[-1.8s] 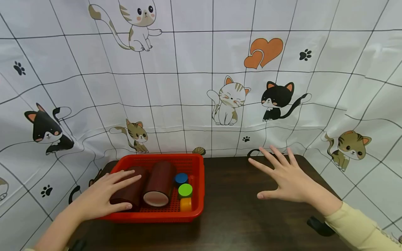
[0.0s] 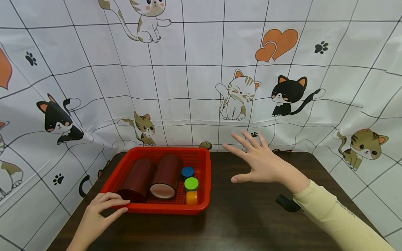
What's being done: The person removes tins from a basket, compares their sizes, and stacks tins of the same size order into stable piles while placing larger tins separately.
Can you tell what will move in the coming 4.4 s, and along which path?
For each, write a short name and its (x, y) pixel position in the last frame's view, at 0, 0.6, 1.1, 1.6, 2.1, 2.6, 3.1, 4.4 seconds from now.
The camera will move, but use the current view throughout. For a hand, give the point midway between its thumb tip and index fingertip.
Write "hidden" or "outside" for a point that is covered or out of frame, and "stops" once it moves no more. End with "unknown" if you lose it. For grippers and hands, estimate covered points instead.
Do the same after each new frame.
right hand: (225, 162) (201, 155) (190, 153) (181, 148) (179, 152) (179, 161) (181, 166) (184, 173)

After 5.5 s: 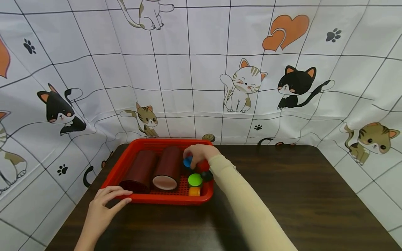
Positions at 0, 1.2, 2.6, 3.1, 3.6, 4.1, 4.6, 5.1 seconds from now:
small blue tin: (188, 162) (188, 157) (218, 144) (230, 145) (234, 152) (235, 160) (233, 162) (233, 166)
right hand: (186, 163) (183, 156) (214, 143) (227, 145) (230, 152) (231, 158) (229, 160) (230, 163)

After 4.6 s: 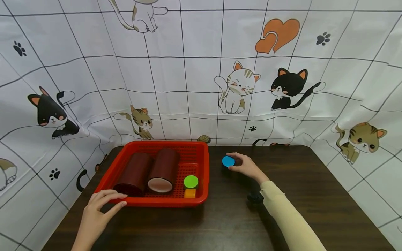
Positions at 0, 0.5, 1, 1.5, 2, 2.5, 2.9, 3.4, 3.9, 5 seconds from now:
right hand: (225, 161) (225, 164) (226, 166) (225, 166) (225, 166) (225, 167) (225, 166) (225, 166) (225, 162) (203, 142)

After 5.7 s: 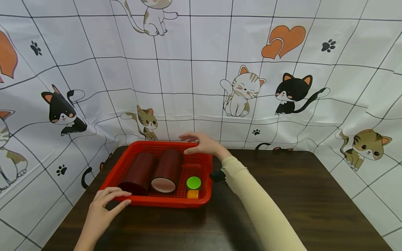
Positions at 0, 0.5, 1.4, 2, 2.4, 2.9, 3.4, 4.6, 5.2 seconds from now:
small green tin: (193, 183) (193, 183) (193, 183) (193, 183) (193, 183) (193, 183) (192, 183) (189, 178) (190, 174)
right hand: (180, 145) (176, 146) (178, 164) (184, 176) (185, 181) (186, 187) (188, 185) (187, 181) (186, 175)

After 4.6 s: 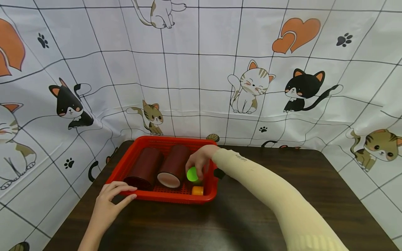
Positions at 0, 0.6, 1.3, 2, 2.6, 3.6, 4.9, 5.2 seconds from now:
small green tin: (195, 175) (195, 171) (197, 161) (210, 145) (222, 137) (235, 146) (236, 161) (236, 162)
right hand: (193, 178) (191, 171) (193, 162) (207, 145) (218, 138) (232, 144) (235, 158) (234, 159)

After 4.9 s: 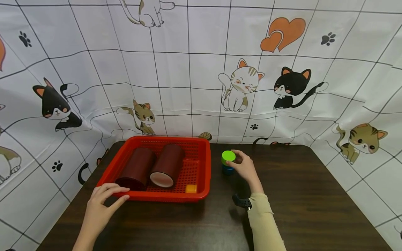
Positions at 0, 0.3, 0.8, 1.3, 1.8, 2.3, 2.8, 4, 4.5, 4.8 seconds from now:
right hand: (227, 156) (227, 156) (228, 157) (229, 158) (228, 158) (229, 158) (229, 158) (230, 150) (225, 144) (219, 138)

